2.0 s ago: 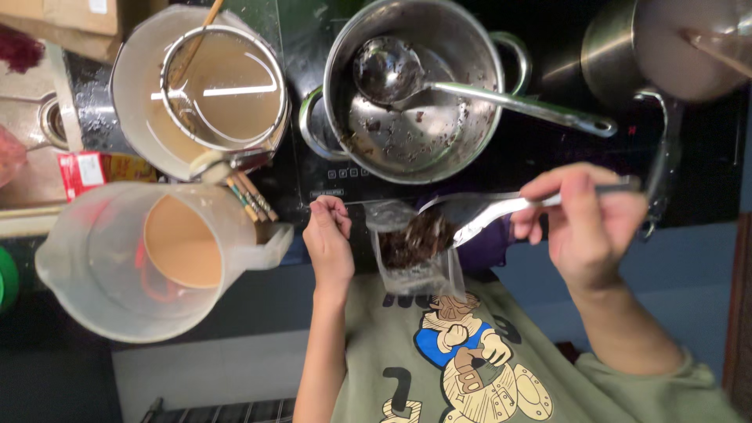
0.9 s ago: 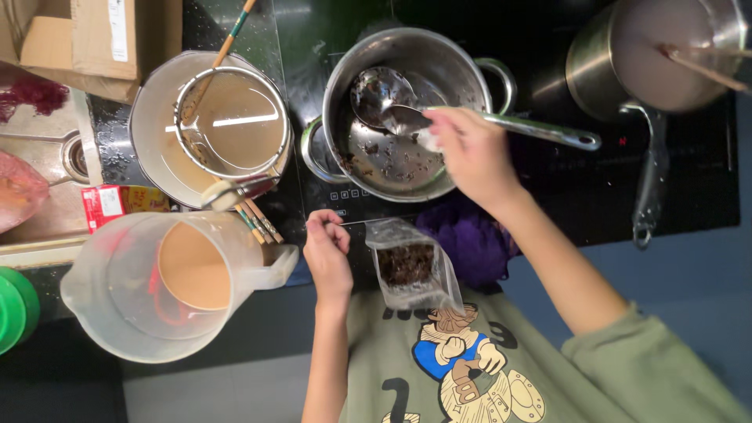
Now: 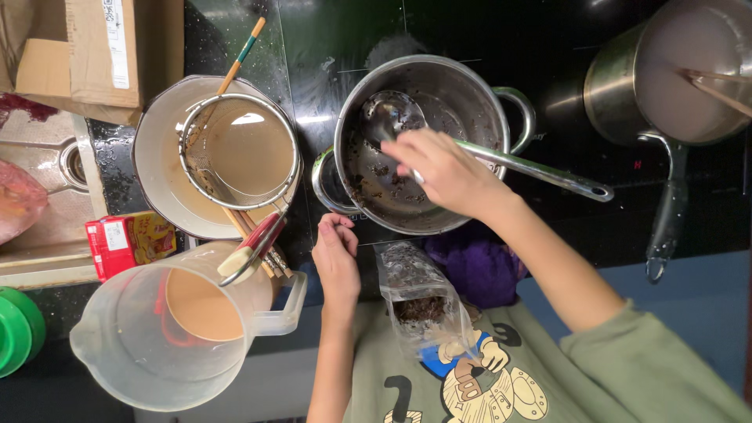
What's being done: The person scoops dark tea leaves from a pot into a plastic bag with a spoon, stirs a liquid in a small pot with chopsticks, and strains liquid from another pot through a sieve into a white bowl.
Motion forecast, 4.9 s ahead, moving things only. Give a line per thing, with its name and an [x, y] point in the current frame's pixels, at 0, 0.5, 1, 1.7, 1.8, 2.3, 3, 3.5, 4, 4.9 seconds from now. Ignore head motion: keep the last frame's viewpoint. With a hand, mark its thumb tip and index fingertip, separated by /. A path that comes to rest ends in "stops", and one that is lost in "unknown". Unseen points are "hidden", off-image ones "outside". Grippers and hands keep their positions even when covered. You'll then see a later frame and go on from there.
metal spoon: [402, 153] [437, 164] [400, 194] [398, 171] [381, 171] [407, 172] [431, 192] [397, 208] [432, 194] [468, 260]
left hand: [321, 223]/[350, 227] [320, 219]/[348, 222] [317, 220]/[343, 224] [323, 219]/[336, 223] [328, 216]/[336, 223] [327, 219]/[333, 235] [331, 219]/[335, 239] [333, 221]/[341, 236] [335, 218]/[337, 241] [335, 246]/[358, 235]
right hand: [407, 163]/[389, 138] [440, 174]/[437, 164] [407, 219]/[395, 198] [398, 197]/[388, 177] [381, 192]/[373, 171] [405, 206]/[393, 190] [422, 194]/[426, 190] [389, 209]/[392, 208] [455, 175]/[436, 187] [491, 293]/[489, 276]

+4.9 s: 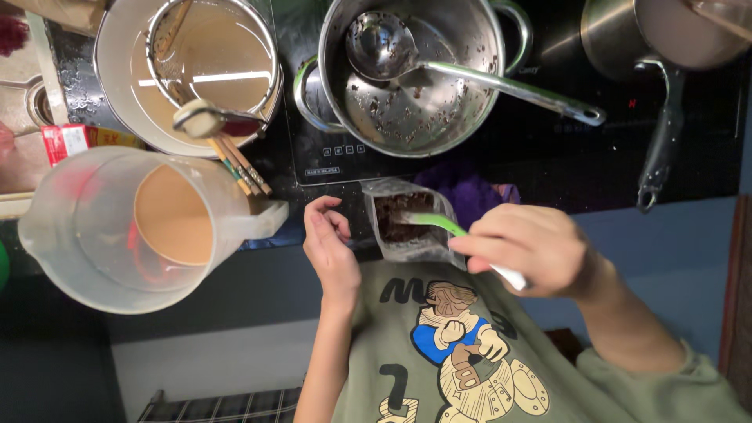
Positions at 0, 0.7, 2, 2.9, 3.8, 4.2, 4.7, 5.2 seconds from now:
metal spoon: [456, 229] [536, 162] stops
clear plastic pitcher: [135, 226] [135, 226] [199, 154] [140, 152] [228, 144] [269, 150] [255, 151] [217, 135]
left hand: [314, 213]/[339, 203] [310, 250]/[336, 236] [183, 177]/[164, 156] [135, 190]/[120, 165] [221, 195]/[212, 132] [262, 203]/[248, 139] [250, 204]/[240, 144] [200, 180]/[204, 121]
right hand: [480, 259]/[479, 241] [509, 328]/[537, 298] [262, 205]/[276, 187] [287, 208]/[293, 189] [346, 190]/[362, 164] [376, 202]/[391, 177] [363, 203]/[379, 179] [333, 196]/[348, 172]

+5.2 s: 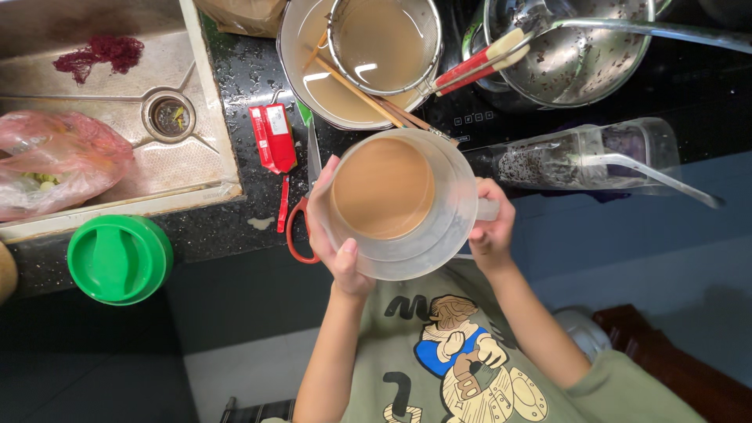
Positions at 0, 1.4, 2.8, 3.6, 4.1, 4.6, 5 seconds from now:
metal spoon: [649, 172] [649, 172] [649, 172] [649, 172] [649, 172] [649, 172] [554, 239]
clear plastic pitcher: [397, 200] [447, 237] [391, 221] [347, 205] [249, 311] stops
left hand: [353, 239]/[332, 170] [394, 299]/[382, 201] [312, 283]/[325, 186] [254, 258]/[270, 178] [401, 350]/[380, 321] [509, 286]/[495, 268] [528, 289]/[500, 258]
right hand: [475, 235]/[467, 202] [530, 239]/[512, 243] [497, 221]/[462, 227] [448, 203]/[428, 217] [485, 236]/[485, 227] [617, 219]/[676, 183] [652, 271]/[671, 260]

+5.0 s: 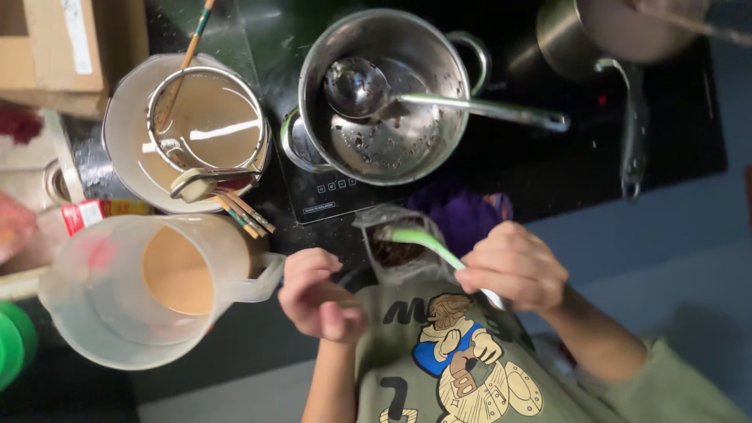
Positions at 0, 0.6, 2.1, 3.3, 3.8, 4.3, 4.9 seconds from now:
metal spoon: [447, 254] [438, 177] [281, 144] [305, 174] [332, 184] [359, 161] [455, 208]
left hand: [338, 303]/[320, 275] [287, 227]/[294, 225] [261, 205]/[262, 204] [257, 205]/[261, 207] [255, 209]/[259, 208] [212, 258]/[246, 286] [393, 357]/[396, 341]
right hand: [455, 280]/[464, 268] [493, 158]/[478, 159] [299, 175]/[281, 160] [345, 184]/[317, 179] [357, 194]/[341, 185] [378, 170]/[377, 158] [475, 206]/[474, 199]

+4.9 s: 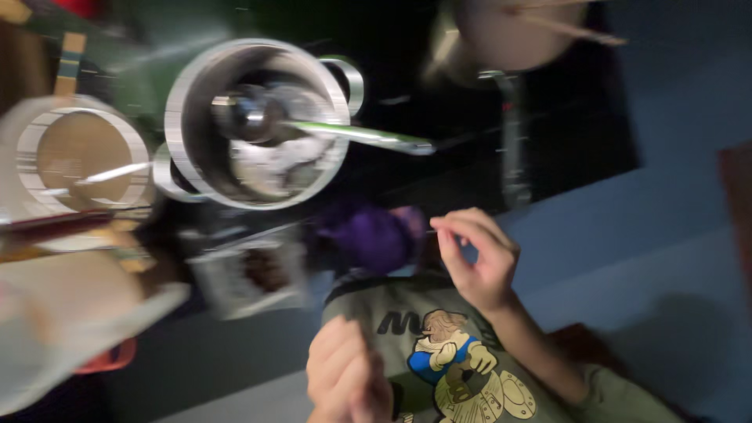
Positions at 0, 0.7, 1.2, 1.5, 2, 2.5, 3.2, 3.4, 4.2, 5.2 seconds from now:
pair of brown wooden chopsticks: [564, 19] [564, 19] [481, 93] [523, 73] [481, 93] [515, 70] [486, 87] [535, 68] [493, 69] [497, 60]
small steel saucepan with black handle: [512, 26] [512, 26] [446, 46] stops
left hand: [354, 393]/[366, 370] [425, 214]/[405, 201] [445, 194]/[426, 189] [442, 191]/[432, 193] [443, 188]/[435, 193] [446, 192]/[436, 195] [445, 192]/[436, 199] stops
right hand: [442, 227]/[440, 220] [470, 115]/[523, 69] [495, 81]/[486, 95] [533, 59]/[521, 77] [483, 85]/[479, 96] [522, 51]/[520, 70] [500, 78]/[494, 91] [551, 38]/[536, 73] [505, 64]/[500, 78] [516, 55]/[508, 69]

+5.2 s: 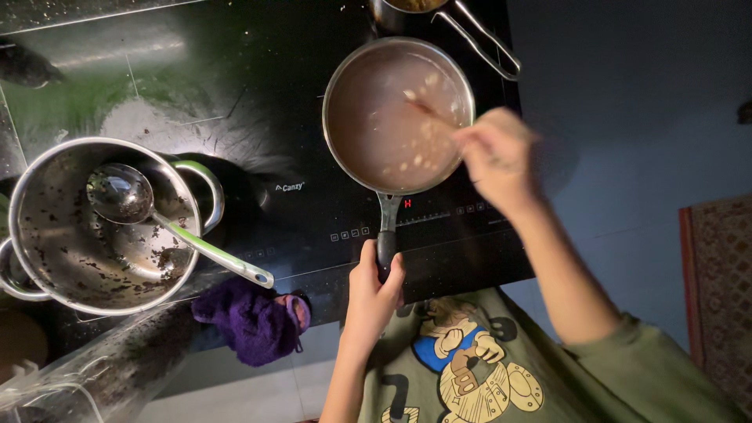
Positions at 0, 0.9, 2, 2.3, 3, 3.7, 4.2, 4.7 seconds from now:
pair of brown wooden chopsticks: [456, 129] [477, 158] [501, 138] [491, 156] [475, 162] [463, 172] [445, 186] [465, 137]
left hand: [402, 255]/[393, 261] [405, 255]/[396, 260] [403, 255]/[392, 261] [393, 257]/[382, 260] [363, 253]/[353, 241] [367, 251]/[355, 247] [394, 252]/[381, 256] [404, 239]/[380, 229]
right hand: [475, 125]/[469, 136] [470, 149]/[463, 160] [515, 114]/[496, 144] [492, 130]/[480, 157] [480, 145]/[470, 164] [462, 157]/[454, 166] [435, 206]/[446, 180] [420, 244]/[402, 239]

